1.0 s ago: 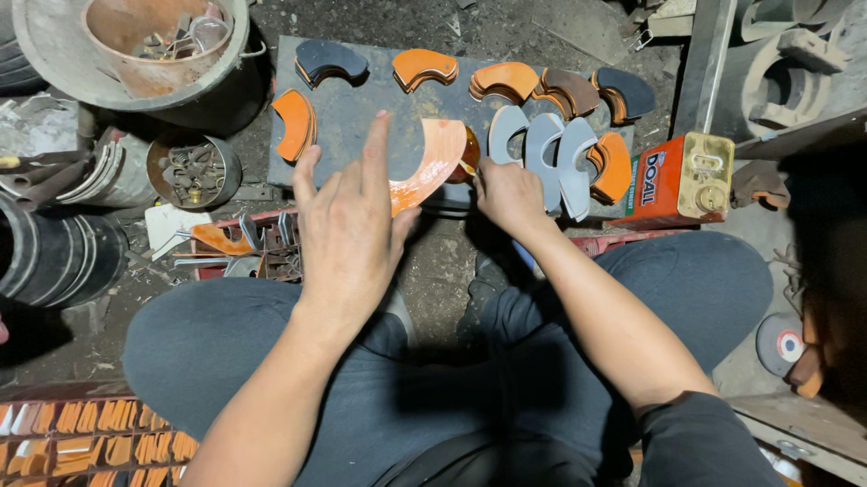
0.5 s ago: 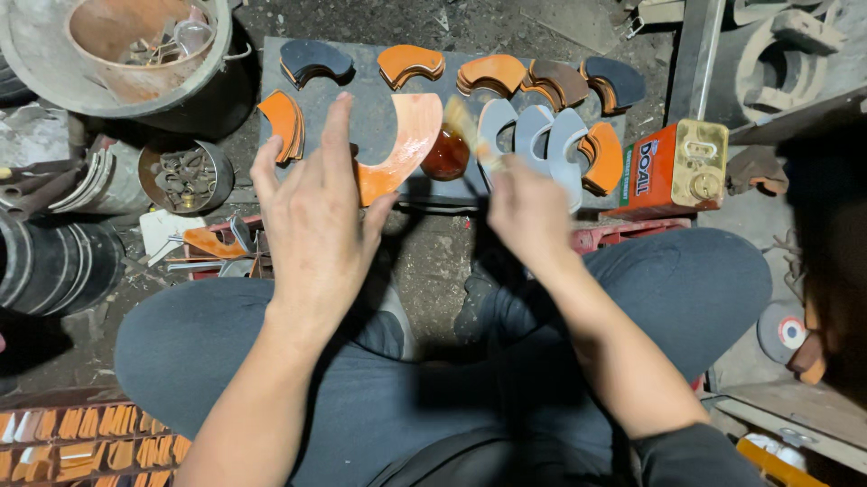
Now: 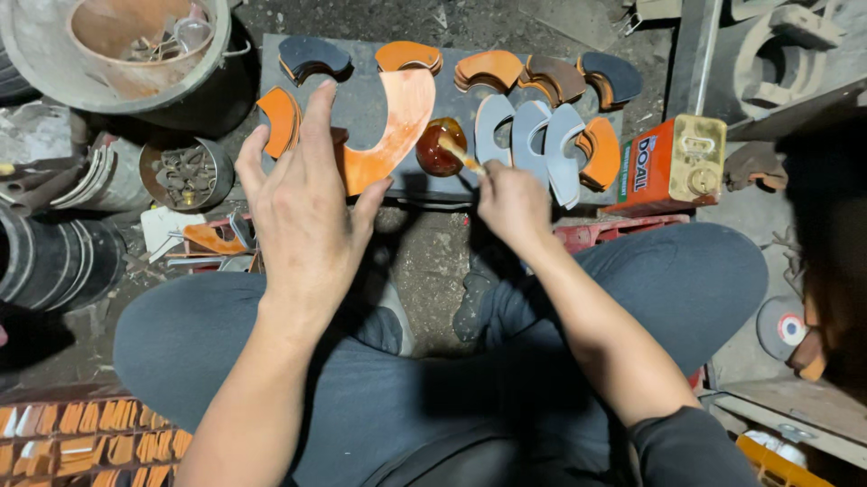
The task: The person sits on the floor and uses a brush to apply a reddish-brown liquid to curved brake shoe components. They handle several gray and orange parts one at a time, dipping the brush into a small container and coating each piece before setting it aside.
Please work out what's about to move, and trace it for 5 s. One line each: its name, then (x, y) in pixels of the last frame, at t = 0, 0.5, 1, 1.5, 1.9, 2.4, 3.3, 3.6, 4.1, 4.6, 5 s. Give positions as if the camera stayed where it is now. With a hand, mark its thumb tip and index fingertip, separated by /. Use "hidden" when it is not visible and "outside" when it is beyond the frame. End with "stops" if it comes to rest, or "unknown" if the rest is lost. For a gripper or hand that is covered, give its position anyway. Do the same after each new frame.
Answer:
orange curved brake shoe piece: (392, 145) (397, 147) (427, 159) (407, 145) (394, 147) (402, 146) (410, 148) stops
wooden-handled brush: (470, 162) (471, 158) (488, 148) (491, 128) (496, 163) (471, 175) (468, 188) (488, 168) (477, 185) (474, 190) (483, 182)
left hand: (384, 183)/(323, 79) (386, 190)/(329, 86) (408, 206)/(369, 103) (388, 191)/(341, 90) (379, 190)/(338, 93) (388, 190)/(348, 96) (392, 195)/(360, 102) (393, 195)/(366, 103) (388, 194)/(375, 116) (386, 194)/(377, 149) (389, 195)/(358, 98)
right hand: (484, 163)/(489, 158) (477, 162)/(482, 160) (488, 157)/(492, 150) (505, 152)/(500, 154) (523, 190)/(522, 175) (500, 196)/(497, 184) (498, 205)/(496, 190) (506, 196)/(505, 183) (510, 200)/(506, 187) (506, 205)/(502, 194) (517, 199)/(513, 188)

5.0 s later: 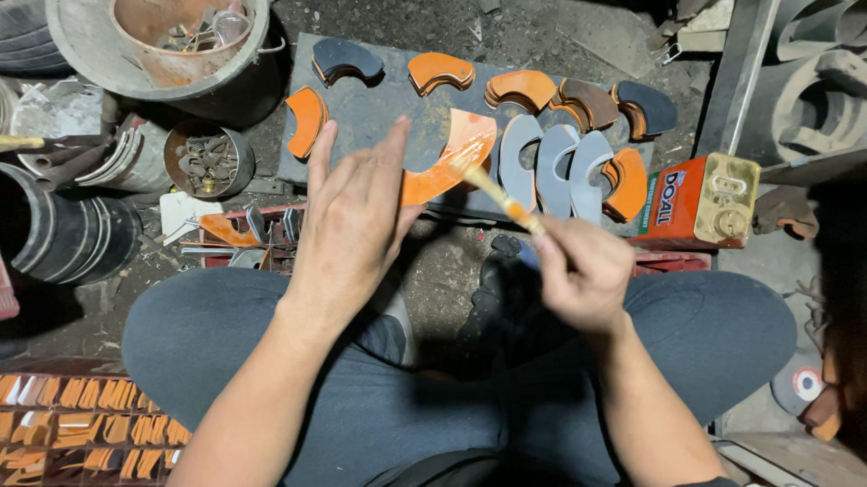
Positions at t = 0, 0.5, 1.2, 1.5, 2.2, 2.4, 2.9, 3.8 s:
orange curved brake shoe piece: (447, 172) (460, 178) (467, 188) (462, 187) (475, 199) (478, 199) (476, 200) (464, 177)
wooden-handled brush: (512, 208) (558, 170) (550, 178) (535, 195) (546, 199) (569, 186) (544, 197) (509, 221)
left hand: (416, 213)/(397, 116) (424, 218)/(407, 115) (426, 226)/(424, 125) (427, 225)/(420, 123) (433, 230)/(438, 133) (427, 230)/(441, 137) (427, 226)/(445, 139) (428, 222)/(419, 115)
right hand: (546, 229)/(543, 218) (576, 207)/(578, 193) (573, 208)/(576, 197) (565, 218)/(568, 207) (576, 221)/(580, 209) (588, 211)/(591, 199) (576, 219)/(579, 207) (536, 239)/(535, 228)

